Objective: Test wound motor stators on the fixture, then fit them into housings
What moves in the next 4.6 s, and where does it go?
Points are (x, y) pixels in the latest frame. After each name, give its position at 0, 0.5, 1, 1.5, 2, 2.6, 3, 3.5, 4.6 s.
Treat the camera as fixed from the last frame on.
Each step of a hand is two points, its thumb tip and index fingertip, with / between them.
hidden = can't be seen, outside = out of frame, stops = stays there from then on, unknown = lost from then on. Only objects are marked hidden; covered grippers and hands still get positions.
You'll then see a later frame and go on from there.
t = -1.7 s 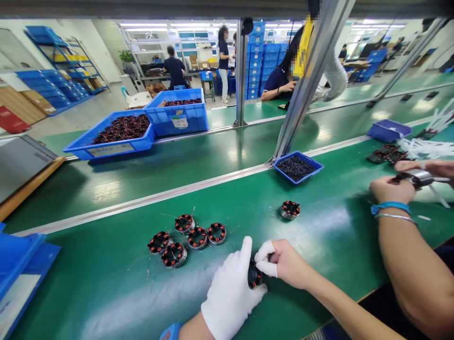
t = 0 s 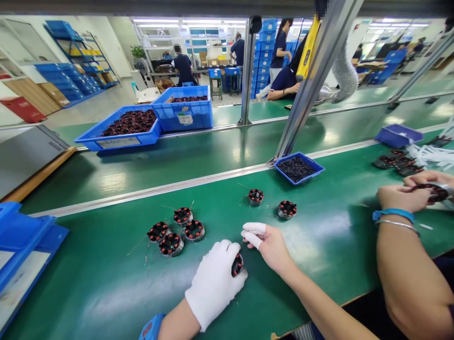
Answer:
copper-wound motor stator: (236, 263) (236, 265) (237, 264) (236, 265) (235, 261) (235, 261) (241, 258) (248, 209) (248, 209)
copper-wound motor stator: (194, 230) (194, 230) (194, 230) (194, 230) (194, 230) (194, 230) (194, 230) hidden (232, 264)
left hand: (240, 269)/(240, 259) (239, 269)/(239, 260) (239, 268)/(240, 257) (239, 271)/(242, 254) (237, 273)/(225, 229) (238, 275)/(228, 231) (236, 268)/(229, 233) (209, 242)/(207, 224) (237, 276)/(239, 251)
right hand: (243, 234)/(242, 228) (243, 234)/(243, 229) (241, 239)/(239, 235) (251, 241)/(243, 237) (233, 245)/(234, 252) (237, 252)/(239, 254) (236, 253)/(235, 253) (300, 166)/(297, 164) (240, 235)/(244, 235)

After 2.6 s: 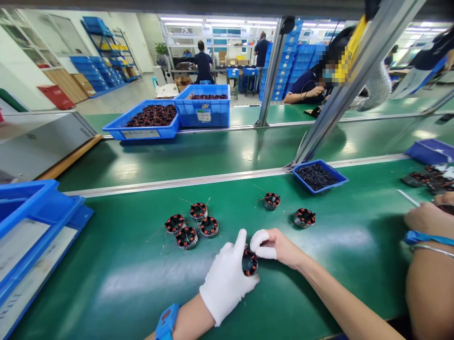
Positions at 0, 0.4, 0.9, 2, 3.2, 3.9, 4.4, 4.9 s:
copper-wound motor stator: (249, 263) (255, 260) (265, 211) stops
copper-wound motor stator: (209, 227) (209, 227) hidden (245, 265) (245, 266) (245, 262) (246, 266) (249, 267)
left hand: (250, 277)/(242, 232) (249, 270)/(243, 234) (224, 240)/(223, 222) (250, 278)/(253, 254) (250, 276)/(252, 260) (245, 276)/(242, 232) (246, 282)/(241, 233) (244, 272)/(242, 234)
right hand: (253, 254)/(254, 256) (251, 254)/(250, 254) (320, 174)/(317, 171) (256, 237)/(259, 238) (256, 244)/(257, 248) (252, 244)/(247, 251) (246, 249)/(249, 256) (250, 255)/(243, 255)

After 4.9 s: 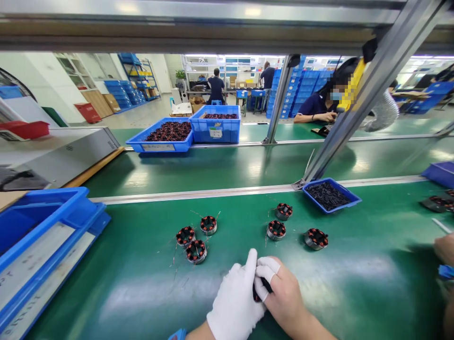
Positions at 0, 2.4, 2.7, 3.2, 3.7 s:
copper-wound motor stator: (260, 288) (265, 239) stops
copper-wound motor stator: (208, 225) hidden (259, 307) stops
right hand: (261, 274)/(254, 274) (269, 279)/(271, 281) (272, 271)/(274, 274) (268, 275)/(270, 276) (271, 280)/(267, 276)

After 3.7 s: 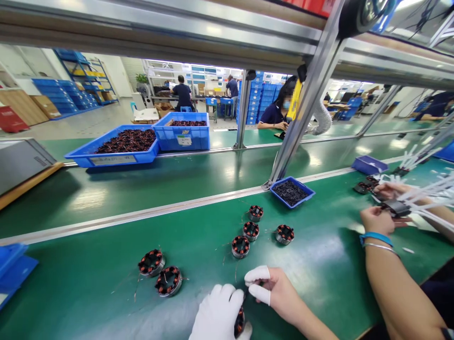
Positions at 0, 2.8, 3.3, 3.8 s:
copper-wound motor stator: (238, 322) (243, 286) (241, 296) (239, 308)
right hand: (248, 289)/(244, 286) (349, 226)/(354, 234) (348, 229)/(341, 233) (238, 301)/(231, 292)

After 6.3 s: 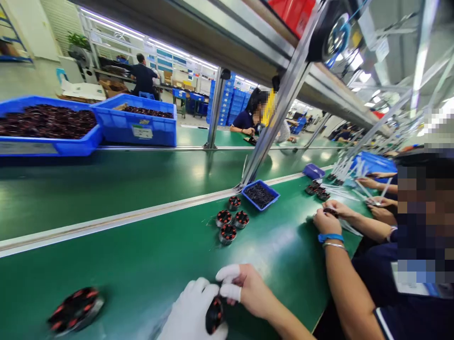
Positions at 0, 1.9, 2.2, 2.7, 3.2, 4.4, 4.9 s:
copper-wound motor stator: hidden hidden (221, 288) (212, 312) (210, 302) (209, 299) (215, 313)
right hand: (219, 293)/(218, 284) (215, 280)/(209, 279) (215, 280)/(209, 273) (229, 283)/(223, 270) (220, 280)/(216, 275) (205, 298)/(200, 290) (300, 223)/(294, 232)

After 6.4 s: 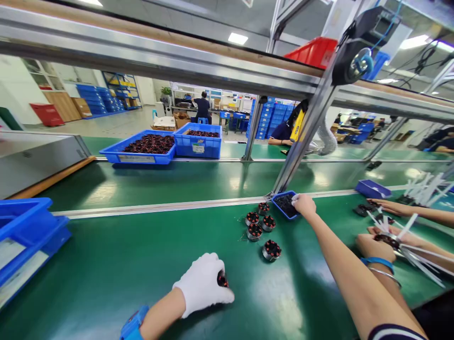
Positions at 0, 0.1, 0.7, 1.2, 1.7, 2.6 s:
copper-wound motor stator: (221, 280) (228, 286) (226, 289) stops
left hand: (231, 300)/(223, 286) (233, 303)/(236, 288) (232, 308)/(237, 293) (232, 308)/(238, 294) (231, 305)/(235, 296) (224, 300)/(226, 259)
right hand: (296, 203)/(293, 201) (299, 199)/(297, 196) (243, 276)/(240, 266) (244, 277)/(241, 267) (239, 283)/(234, 269) (232, 278)/(228, 285)

